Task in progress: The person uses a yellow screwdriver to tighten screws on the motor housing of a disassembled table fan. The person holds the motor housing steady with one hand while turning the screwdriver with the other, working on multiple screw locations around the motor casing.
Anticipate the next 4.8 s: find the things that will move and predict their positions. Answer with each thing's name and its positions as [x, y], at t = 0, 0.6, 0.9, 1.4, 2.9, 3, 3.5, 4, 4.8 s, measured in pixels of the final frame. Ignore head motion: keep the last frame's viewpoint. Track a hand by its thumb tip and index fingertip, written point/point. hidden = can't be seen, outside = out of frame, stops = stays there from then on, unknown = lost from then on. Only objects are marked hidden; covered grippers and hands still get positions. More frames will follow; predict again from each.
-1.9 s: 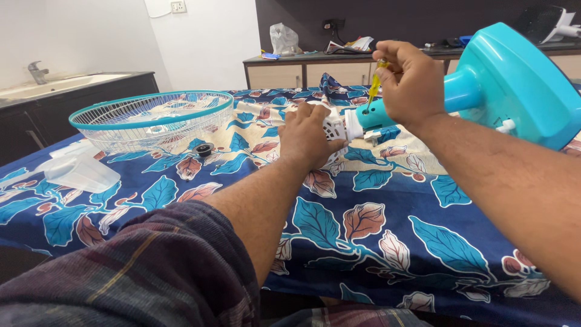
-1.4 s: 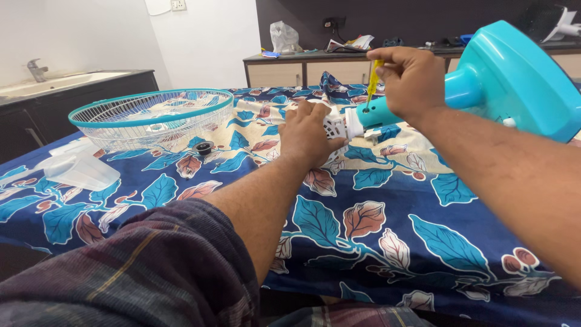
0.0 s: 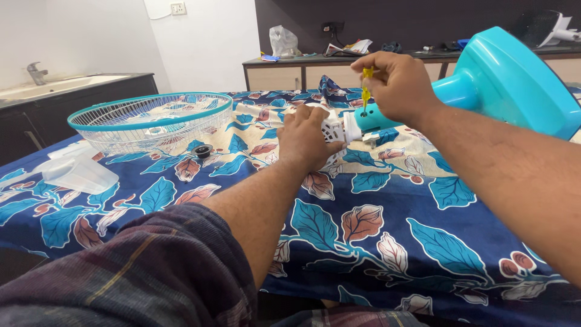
yellow screwdriver: [366, 91] [429, 102] [444, 172] [436, 172] [436, 172] [435, 172] [436, 167] [400, 87] [372, 85]
turquoise table fan body with white motor: [445, 94] [423, 101] [442, 100] [434, 94] [433, 95] [433, 95] [432, 95] [404, 108] [447, 89]
left hand: [343, 147]/[325, 115] [342, 147]/[325, 115] [386, 123]/[373, 125] [366, 120]/[368, 118] [362, 120]/[370, 121] [362, 120]/[372, 120] [361, 120]/[370, 121] [361, 122]/[370, 123] [365, 123]/[371, 123]
right hand: [362, 81]/[356, 66] [441, 74]/[437, 64] [440, 138]/[435, 137] [428, 139]/[426, 135] [425, 139]/[425, 136] [425, 139]/[424, 136] [435, 135]/[425, 133] [401, 75]/[414, 59] [369, 73]/[371, 59]

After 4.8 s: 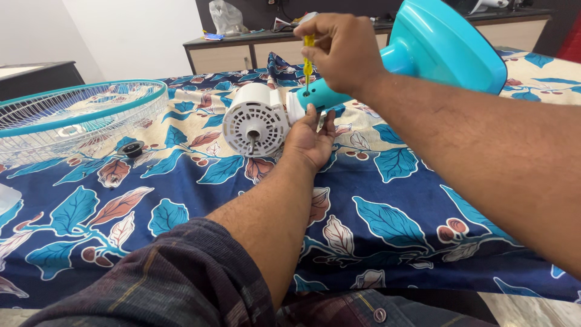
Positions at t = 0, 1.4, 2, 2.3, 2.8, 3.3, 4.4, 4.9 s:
yellow screwdriver: [308, 64] [312, 64] [315, 65] [311, 65] [317, 63] [314, 70] [323, 67] [364, 137]
turquoise table fan body with white motor: [386, 64] [388, 63] [389, 63] [391, 63] [392, 63] [389, 64] [396, 62] [369, 71]
right hand: [303, 51]/[303, 34] [319, 51]/[314, 35] [312, 53]/[311, 29] [315, 53]/[319, 34] [319, 51]/[321, 29] [307, 58]/[318, 45] [333, 51]/[333, 37] [385, 114]/[383, 111]

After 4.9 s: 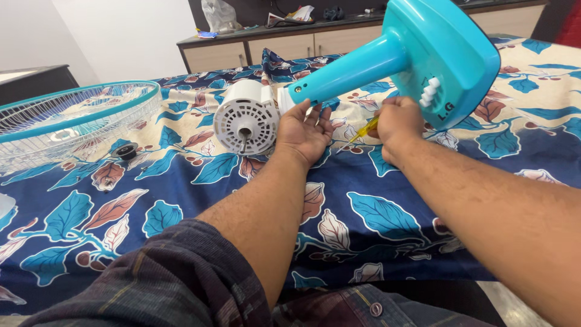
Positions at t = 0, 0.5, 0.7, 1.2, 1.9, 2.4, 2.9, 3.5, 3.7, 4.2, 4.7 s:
yellow screwdriver: [362, 133] [359, 133] [360, 132] [325, 62] [312, 52] [300, 56] [305, 58] [307, 60] [308, 62] [310, 55] [309, 55]
turquoise table fan body with white motor: [365, 66] [365, 65] [365, 65] [334, 79] [392, 54] [380, 57] [384, 57] stops
left hand: [306, 102]/[312, 98] [288, 93]/[308, 93] [289, 95]/[311, 95] [290, 95]/[319, 102] [292, 95]/[317, 101] stops
right hand: [382, 109]/[380, 106] [376, 110]/[375, 105] [372, 109]/[374, 104] [328, 41]/[348, 25] [307, 32]/[324, 17] [297, 41]/[295, 27] [306, 40]/[308, 26] [305, 42]/[305, 26] [309, 49]/[314, 37] [311, 41]/[308, 17] [316, 42]/[308, 20]

